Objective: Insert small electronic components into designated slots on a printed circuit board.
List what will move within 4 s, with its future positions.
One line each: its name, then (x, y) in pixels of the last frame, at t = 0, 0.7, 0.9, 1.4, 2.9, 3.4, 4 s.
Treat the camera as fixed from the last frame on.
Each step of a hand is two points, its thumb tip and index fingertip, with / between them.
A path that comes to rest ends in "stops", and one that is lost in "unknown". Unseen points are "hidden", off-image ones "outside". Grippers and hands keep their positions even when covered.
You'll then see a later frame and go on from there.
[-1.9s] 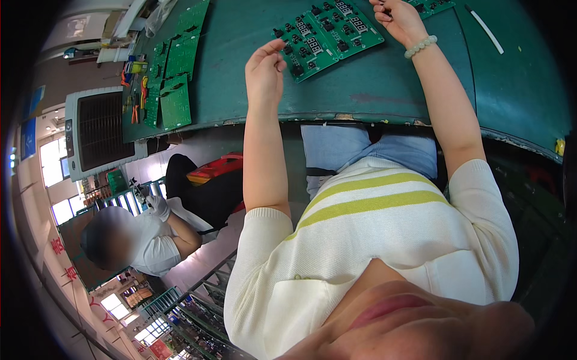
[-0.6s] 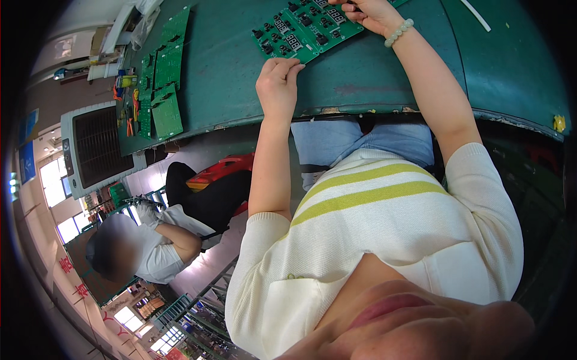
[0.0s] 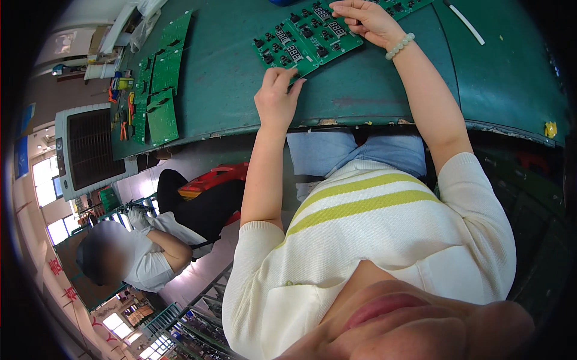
left hand: (301, 78)/(295, 73) (302, 80)/(297, 74) (304, 82)/(299, 76) (301, 81)/(290, 67) (295, 70)/(284, 67) (289, 64)/(300, 55) (295, 68)/(297, 68)
right hand: (339, 9)/(334, 9) (345, 48)/(344, 46) (344, 49)/(347, 46) (344, 46)/(351, 40) (327, 10)/(329, 17) (292, 77)/(280, 79) (304, 76)/(280, 79)

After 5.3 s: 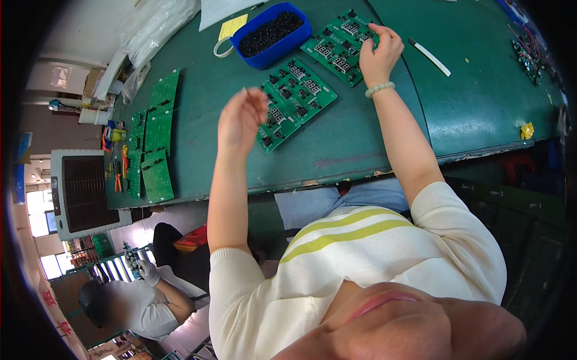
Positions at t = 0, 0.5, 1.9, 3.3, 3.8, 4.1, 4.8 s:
green circuit board with digit displays: (290, 103) (290, 103) (251, 139) outside outside outside outside
green circuit board with digit displays: (344, 47) (347, 45) (302, 55) (306, 83) (268, 93) (275, 85) (264, 97)
left hand: (243, 92)/(260, 95) (285, 129)/(303, 128) (250, 162)/(250, 156) outside outside outside outside
right hand: (369, 40)/(372, 28) (331, 71)/(346, 36) (314, 93)/(309, 55) (320, 107)/(315, 79) (285, 111)/(278, 81) (283, 97)/(276, 68) (277, 111)/(267, 80)

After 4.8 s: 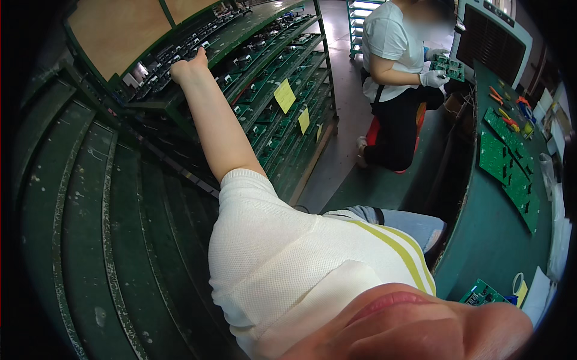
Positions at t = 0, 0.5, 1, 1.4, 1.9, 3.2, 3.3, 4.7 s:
green circuit board with digit displays: (162, 79) (166, 78) (181, 71) stops
green circuit board with digit displays: (484, 298) (483, 302) (479, 298) (457, 259) (451, 259) (232, 11) (225, 16) (210, 43)
left hand: (177, 62)/(185, 58) (177, 62)/(184, 54) (404, 107)/(411, 105) (451, 241)/(450, 243) (449, 239)/(449, 244) (257, 2)/(259, 4) (252, 4)/(255, 5) (240, 23)/(242, 19)
right hand: (472, 298)/(489, 309) (464, 306)/(482, 316) (457, 300)/(478, 304) (423, 282)/(451, 268) (421, 283)/(451, 270) (452, 300)/(456, 294) (452, 300)/(456, 295) (459, 300)/(460, 295)

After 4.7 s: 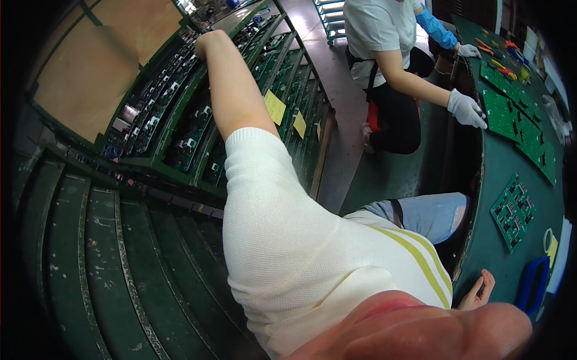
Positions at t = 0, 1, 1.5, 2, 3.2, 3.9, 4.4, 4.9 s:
green circuit board with digit displays: (513, 212) (513, 212) (503, 267) (495, 289) (477, 307) stops
handful of small black components: hidden hidden hidden hidden (517, 316) (504, 330) (500, 323) (476, 351)
handful of small black components: hidden hidden hidden hidden hidden hidden (494, 305) (517, 258)
left hand: (214, 31)/(215, 26) (498, 209)/(509, 188) (492, 266)/(512, 250) (487, 275)/(507, 264) (474, 281)/(497, 281) (491, 277)/(503, 276) (507, 294)/(506, 306) (522, 261)/(526, 263)
right hand: (484, 293)/(485, 289) (474, 293)/(475, 291) (476, 296)/(480, 293) (519, 308)/(521, 315) (525, 316)/(522, 320) (510, 329)/(506, 332) (506, 329)/(500, 326) (481, 353)/(473, 355)

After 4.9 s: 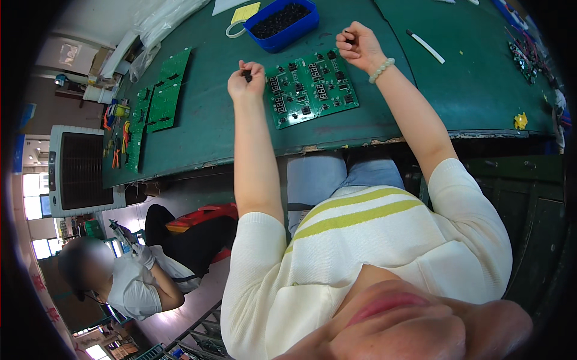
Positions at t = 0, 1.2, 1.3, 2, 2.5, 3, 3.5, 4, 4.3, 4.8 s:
handful of small black components: (351, 40) (357, 51) (357, 52) hidden hidden hidden hidden (367, 46) (366, 47) hidden
handful of small black components: (246, 76) (255, 83) hidden hidden hidden hidden hidden (259, 91) (261, 88) (264, 92)
left hand: (245, 68)/(243, 61) (253, 66)/(253, 63) (260, 64)/(259, 64) (282, 70)/(280, 67) (286, 63)/(284, 63) (286, 65)/(283, 63) (282, 64)/(281, 65) (250, 75)/(255, 69) (251, 72)/(258, 69) (257, 72)/(262, 73)
right hand: (348, 30)/(356, 39) (352, 41)/(346, 38) (352, 40)/(346, 38) (336, 42)/(338, 47) (326, 53)/(334, 54) (325, 55)/(332, 56) (340, 36)/(340, 42) (364, 32)/(357, 33) (361, 33)/(356, 35) (359, 42)/(354, 43)

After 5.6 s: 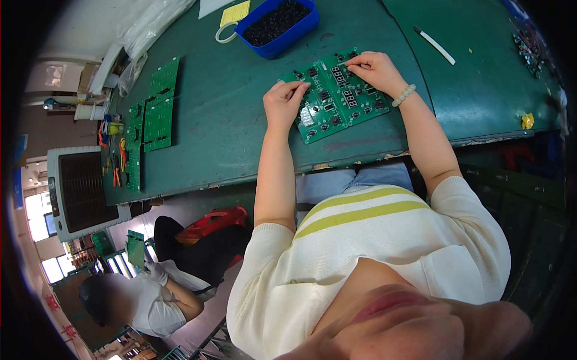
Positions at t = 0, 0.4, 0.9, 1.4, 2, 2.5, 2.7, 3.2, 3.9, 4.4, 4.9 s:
green circuit board with digit displays: (334, 95) (334, 95) (334, 95) (334, 95) (334, 95) (334, 95) (334, 95) (334, 95) (334, 95) (334, 95) (330, 77)
handful of small black components: hidden hidden hidden (384, 57) (380, 63) hidden hidden hidden (380, 57) (376, 57) (369, 50)
left hand: (306, 87)/(302, 84) (303, 87)/(300, 84) (304, 87)/(303, 84) (252, 84)/(258, 78) (259, 86)/(260, 87) (269, 84)/(267, 86) (291, 81)/(287, 80) (307, 85)/(304, 81) (307, 82)/(304, 83) (260, 94)/(270, 89) (274, 80)/(284, 76)
right hand: (353, 69)/(349, 64) (354, 69)/(350, 64) (354, 65)/(351, 63) (378, 40)/(369, 41) (368, 47)/(362, 45) (346, 67)/(349, 64) (345, 69)/(348, 66) (347, 68)/(349, 66) (378, 47)/(372, 40) (373, 45)/(366, 43) (363, 36)/(352, 35)

